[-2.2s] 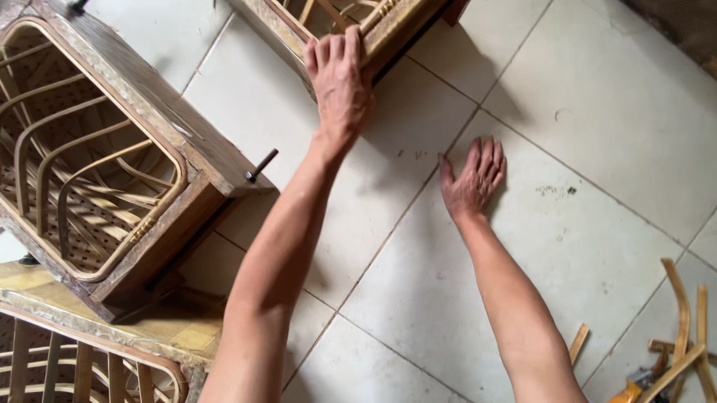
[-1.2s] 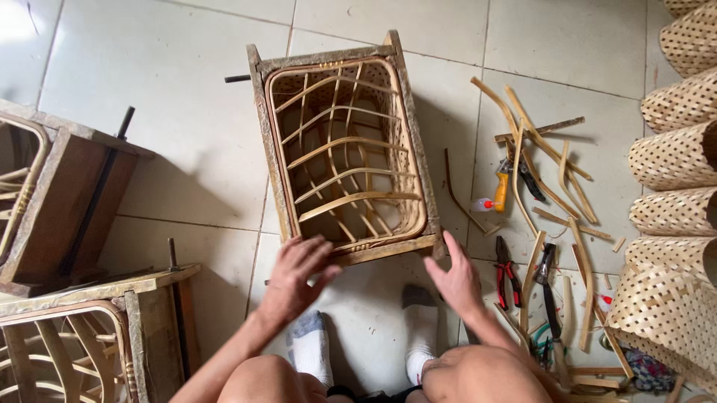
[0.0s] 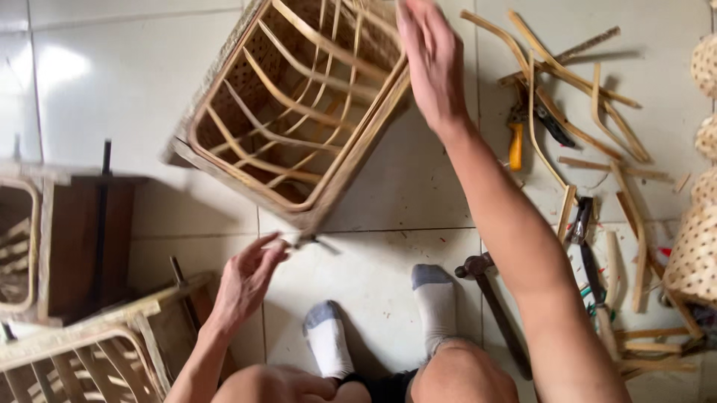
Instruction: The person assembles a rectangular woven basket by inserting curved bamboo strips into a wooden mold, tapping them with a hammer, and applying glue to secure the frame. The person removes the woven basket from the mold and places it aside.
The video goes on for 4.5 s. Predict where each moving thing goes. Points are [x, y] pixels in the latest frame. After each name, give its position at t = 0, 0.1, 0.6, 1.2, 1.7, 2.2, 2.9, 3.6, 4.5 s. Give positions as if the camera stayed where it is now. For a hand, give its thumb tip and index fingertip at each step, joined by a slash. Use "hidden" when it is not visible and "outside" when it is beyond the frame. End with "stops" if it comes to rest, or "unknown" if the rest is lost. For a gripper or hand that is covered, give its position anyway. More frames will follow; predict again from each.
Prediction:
wooden mold with woven basket: [300, 101] [305, 103] [290, 125] [330, 199] [322, 177] [325, 188] [316, 185] [344, 188] [333, 182]
bunch of short bamboo strips: [297, 106] [297, 106] [297, 106] [297, 106] [324, 193] [343, 182] [345, 211] [463, 216] hidden
pair of curved bamboo strips: hidden hidden [320, 137] [320, 137] [320, 137] [320, 137] [320, 137] [320, 137] [353, 179]
long curved bamboo strip: hidden hidden [332, 149] [332, 149] [332, 149] [332, 149] [332, 149] [332, 149] [347, 191]
left hand: [272, 250]/[268, 233] [267, 233]/[257, 216] [261, 204]/[235, 180] [255, 179]/[256, 164] [279, 184]/[255, 162] [260, 202]/[257, 181] [314, 268]/[261, 231] [313, 263]/[264, 238] [294, 80]/[309, 109]
right hand: [408, 26]/outside [399, 106]/[405, 76] [377, 225]/[403, 190] [305, 177]/[308, 144] [273, 146]/[304, 155] [301, 178]/[301, 181] [287, 235]/[311, 222] [449, 236]/[480, 239] [339, 103]/[347, 113]

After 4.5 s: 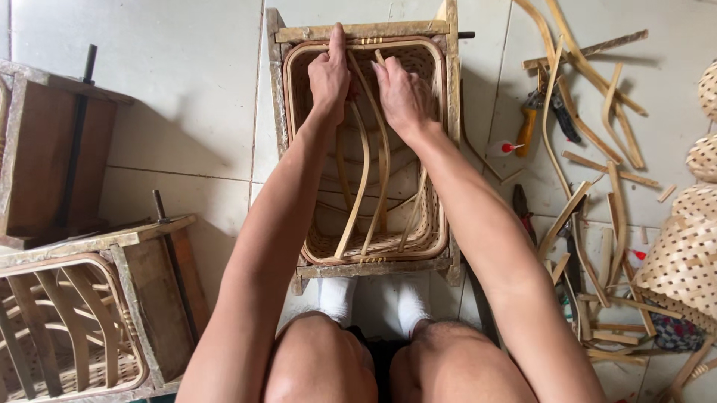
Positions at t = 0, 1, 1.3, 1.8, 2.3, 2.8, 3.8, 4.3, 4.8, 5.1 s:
wooden mold with woven basket: [365, 151] [386, 156] [377, 154] [377, 149] [377, 149] [377, 149] [377, 149] [380, 143] [370, 142] [367, 142]
pair of curved bamboo strips: [381, 151] [402, 165] [515, 166] [578, 296] hidden hidden hidden hidden hidden hidden
long curved bamboo strip: [365, 162] [347, 174] [340, 177] [319, 177] [521, 215] hidden hidden hidden hidden hidden
pair of long bamboo strips: [361, 190] [361, 190] [361, 190] [361, 190] [361, 190] [361, 190] [356, 53] [251, 103] [255, 102] [247, 97]
bunch of short curved bamboo strips: hidden hidden [379, 179] [379, 179] [379, 179] [379, 179] [379, 179] [359, 159] [348, 155] [347, 156]
left hand: [336, 30]/[344, 66] [353, 43]/[354, 75] [346, 38]/[347, 67] [341, 31]/[339, 68] [462, 33]/[511, 70] [319, 100]/[272, 68] [364, 148]/[349, 126] [303, 141]/[276, 150] [306, 140]/[280, 149] [310, 144]/[274, 143]
right hand: [379, 67]/[383, 80] [384, 76]/[380, 98] [528, 37]/[509, 82] [596, 242]/[598, 244] [655, 217]/[668, 203] [381, 115]/[391, 95] [342, 55]/[343, 52] [360, 129]/[360, 131] [345, 161]/[353, 153] [343, 160]/[352, 150]

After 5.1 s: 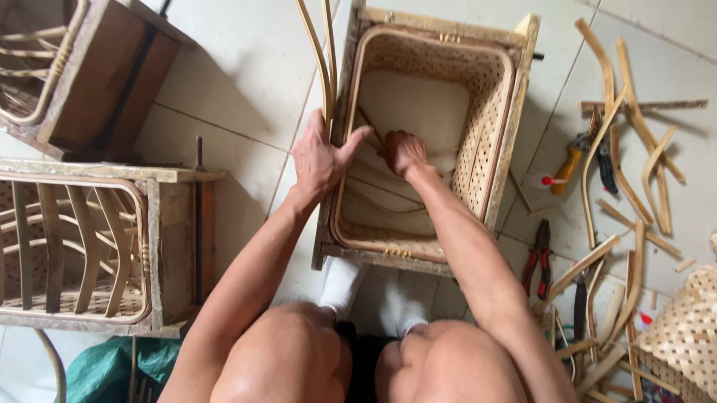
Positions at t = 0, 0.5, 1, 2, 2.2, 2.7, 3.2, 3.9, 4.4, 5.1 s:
pair of long bamboo strips: [325, 67] [344, 74] [335, 81] [310, 74] [308, 79] [407, 113] [282, 143] [258, 129] [289, 161] [289, 161]
bunch of short curved bamboo strips: [387, 151] [389, 152] [388, 159] [385, 198] [398, 150] [432, 148] [319, 176] [272, 148] [297, 191] [297, 191]
long thin bamboo rim strip: hidden hidden hidden hidden hidden hidden hidden [351, 156] [354, 138] [432, 92]
left hand: [363, 130]/[327, 119] [360, 137]/[337, 119] [351, 135]/[330, 123] [340, 115]/[334, 123] [337, 119]/[334, 124] [404, 212]/[394, 192] [321, 184]/[328, 172] [276, 175]/[259, 164] [298, 188]/[266, 164] [357, 144]/[334, 113]
right hand: [378, 153]/[389, 146] [378, 138]/[385, 147] [366, 165]/[379, 158] [372, 203]/[384, 202] [388, 158]/[388, 164] [411, 130]/[395, 113] [332, 154]/[330, 170] [419, 139]/[406, 140] [359, 120]/[350, 142] [408, 124]/[387, 156]

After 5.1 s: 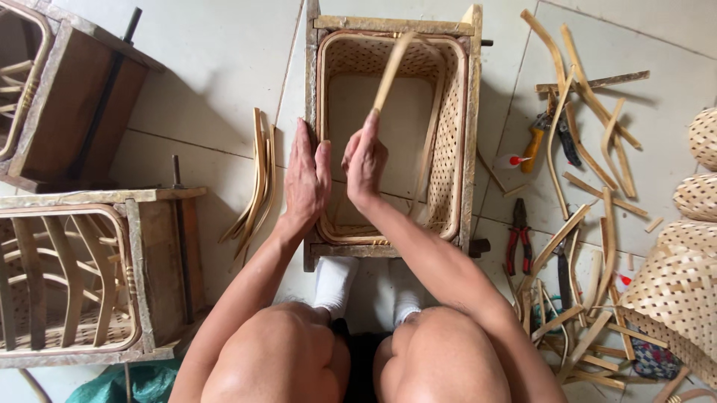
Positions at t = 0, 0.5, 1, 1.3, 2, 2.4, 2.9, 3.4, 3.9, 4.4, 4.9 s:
wooden mold with woven basket: [392, 139] [391, 136] [391, 136] [391, 136] [383, 123] [371, 112] [387, 101] [378, 108] [367, 108] stops
long thin bamboo rim strip: [387, 90] [380, 264] [200, 139] hidden hidden hidden hidden hidden hidden hidden hidden
dark metal socket wrench: hidden hidden hidden hidden hidden hidden hidden [564, 237] [491, 238] [448, 237] [435, 241]
left hand: [324, 147]/[299, 121] [297, 182]/[302, 169] [198, 124]/[204, 139] outside [323, 165]/[289, 113] [338, 151]/[323, 102] [381, 224]/[384, 190] [379, 230]/[384, 195] [371, 232]/[377, 198] [302, 212]/[265, 169] [296, 223]/[287, 219]
right hand: [368, 121]/[355, 155] [521, 160]/[430, 181] [492, 217]/[485, 206] [492, 229]/[485, 218] [434, 199]/[454, 183] [432, 187]/[457, 165] [535, 273]/[536, 269] [555, 239]/[555, 241] [497, 240]/[498, 235] [456, 238]/[449, 241] [426, 246]/[429, 245]

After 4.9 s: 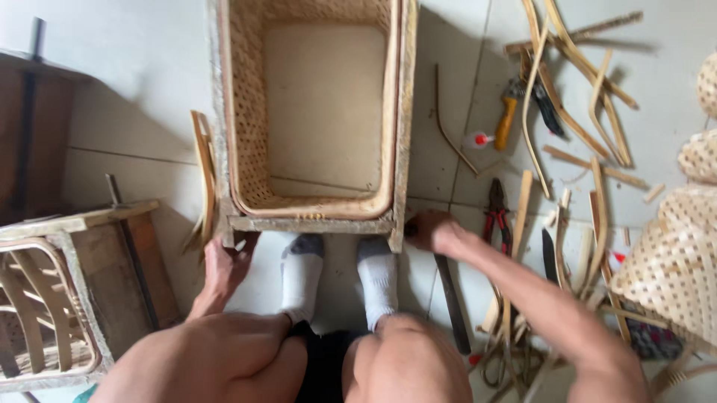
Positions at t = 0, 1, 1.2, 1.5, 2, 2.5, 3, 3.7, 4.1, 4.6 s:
wooden mold with woven basket: [314, 101] [311, 96] [296, 101] [286, 111] [299, 120] [312, 126] [323, 128] [332, 124] [324, 133] [297, 139]
dark metal socket wrench: [414, 229] [417, 229] [452, 226] [484, 54] outside [430, 4] outside outside [449, 6] [429, 19]
left hand: [256, 230]/[249, 226] [258, 226]/[248, 228] [251, 242]/[240, 231] [175, 128]/[173, 122] outside outside outside outside outside outside
right hand: [405, 236]/[410, 234] [408, 237]/[423, 233] [449, 237]/[459, 231] [476, 70]/[485, 49] outside [424, 2]/[436, 16] [431, 9]/[440, 18] outside/[444, 5] [430, 1]/[440, 9] [426, 16]/[435, 14]

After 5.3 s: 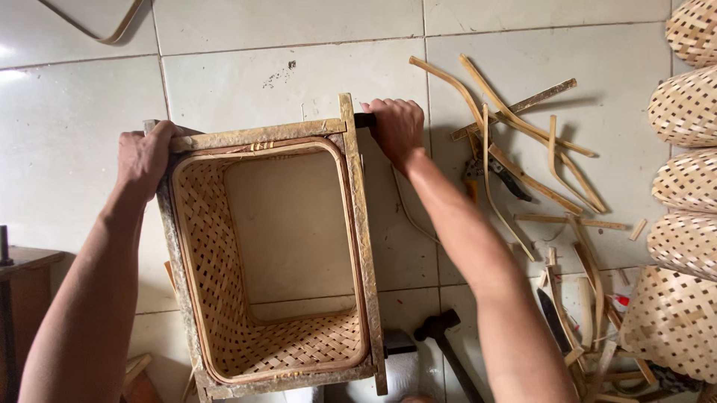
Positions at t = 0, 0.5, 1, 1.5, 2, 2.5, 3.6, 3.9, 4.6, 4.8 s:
wooden mold with woven basket: [269, 257] [278, 262] [281, 264] [272, 237] [276, 220] [287, 208] [289, 201] [294, 204] [294, 207] [300, 208]
dark metal socket wrench: [372, 120] [371, 120] [377, 125] [446, 358] [403, 345] [402, 327] [412, 319] [414, 314] [443, 304] [443, 304]
left hand: [172, 132]/[183, 143] [185, 141]/[190, 147] [181, 139]/[192, 149] [171, 202]/[183, 206] [246, 366]/[235, 354] [244, 351]/[239, 351] [246, 350]/[241, 342] [248, 348]/[241, 339] [254, 351]/[250, 348] [259, 353]/[249, 347]
right hand: [369, 117]/[378, 122] [396, 124]/[383, 119] [412, 110]/[392, 106] [446, 354]/[440, 329] [407, 344]/[398, 326] [389, 322]/[406, 326] [416, 324]/[416, 310] [410, 321]/[417, 299] [422, 331]/[410, 312] [416, 330]/[432, 325]

